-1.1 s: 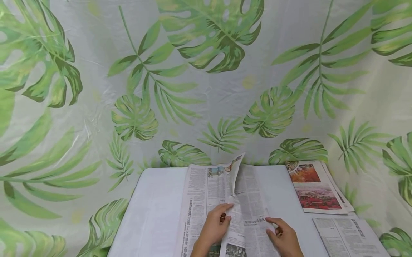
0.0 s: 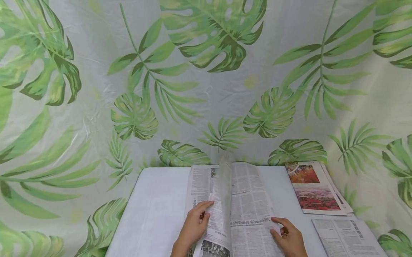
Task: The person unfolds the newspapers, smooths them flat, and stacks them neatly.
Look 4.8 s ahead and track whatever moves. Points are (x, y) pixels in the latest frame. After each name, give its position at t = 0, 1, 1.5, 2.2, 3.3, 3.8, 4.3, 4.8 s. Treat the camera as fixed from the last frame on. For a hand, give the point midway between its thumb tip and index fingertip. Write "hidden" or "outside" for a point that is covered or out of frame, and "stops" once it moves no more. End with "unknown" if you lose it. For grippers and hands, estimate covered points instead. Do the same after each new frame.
black-and-white text newspaper: (229, 211) (228, 209) (225, 210) (223, 210) (215, 209) (208, 211) stops
left hand: (215, 205) (200, 207) (189, 208) (180, 211) (169, 217) (159, 224) (147, 225) (140, 226)
right hand: (273, 222) (276, 223) (278, 225) (281, 225) (285, 226) (289, 227) (292, 228) (294, 227)

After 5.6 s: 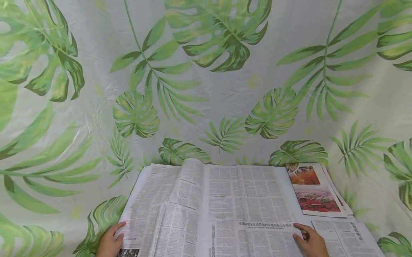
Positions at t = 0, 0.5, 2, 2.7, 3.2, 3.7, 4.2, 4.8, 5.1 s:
left hand: (128, 227) (122, 229) (122, 227) (120, 227) (124, 222) (135, 218) (147, 212) (163, 209) (171, 210)
right hand: (295, 228) (298, 227) (300, 224) (301, 223) (306, 218) (308, 208) (307, 206) stops

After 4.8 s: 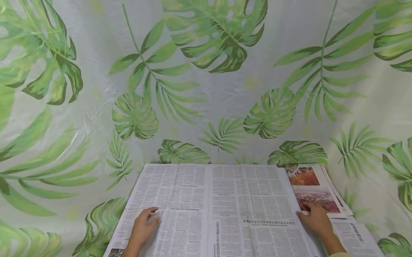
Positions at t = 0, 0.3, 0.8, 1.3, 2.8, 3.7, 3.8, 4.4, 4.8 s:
newspaper with colorful flower photos: (317, 191) (317, 191) (317, 191) (316, 191) (294, 188) (269, 187) (264, 187) (250, 194) (243, 200)
left hand: (162, 211) (170, 211) (175, 214) (177, 214) (178, 213) (187, 209) (189, 208) (201, 209) (207, 210)
right hand: (302, 206) (303, 207) (305, 208) (305, 207) (294, 200) (271, 202) (267, 203) (246, 211) (235, 220)

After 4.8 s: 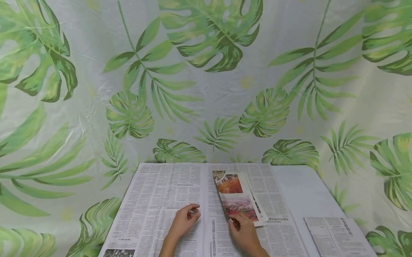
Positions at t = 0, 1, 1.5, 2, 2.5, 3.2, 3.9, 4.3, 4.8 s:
newspaper with colorful flower photos: (239, 198) (235, 202) (233, 202) (227, 203) (220, 204) (215, 205) stops
left hand: (203, 209) (214, 210) (217, 212) (214, 213) (205, 214) (200, 218) (230, 221) (233, 224) (232, 224)
right hand: (231, 218) (263, 207) (260, 212) (252, 213) (242, 216) (238, 218) stops

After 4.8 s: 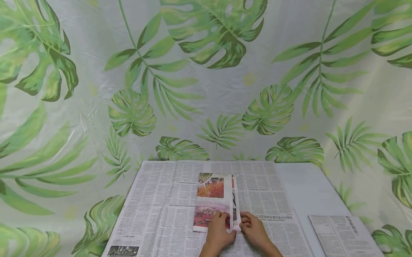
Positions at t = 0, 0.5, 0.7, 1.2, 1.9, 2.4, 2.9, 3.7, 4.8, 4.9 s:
left hand: (235, 222) (232, 223) (231, 221) (230, 217) (225, 216) (218, 213) (210, 209) (193, 208) (181, 215) (180, 216)
right hand: (242, 217) (241, 218) (240, 218) (238, 218) (240, 219) (243, 219) (246, 219) (253, 221) (261, 224) (261, 224)

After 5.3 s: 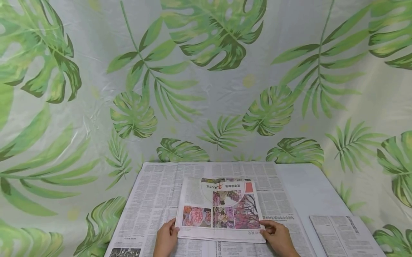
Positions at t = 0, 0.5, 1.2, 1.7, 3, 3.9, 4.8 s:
right hand: (262, 226) (262, 225) (261, 225) (262, 222) (266, 226) (268, 219) (259, 213)

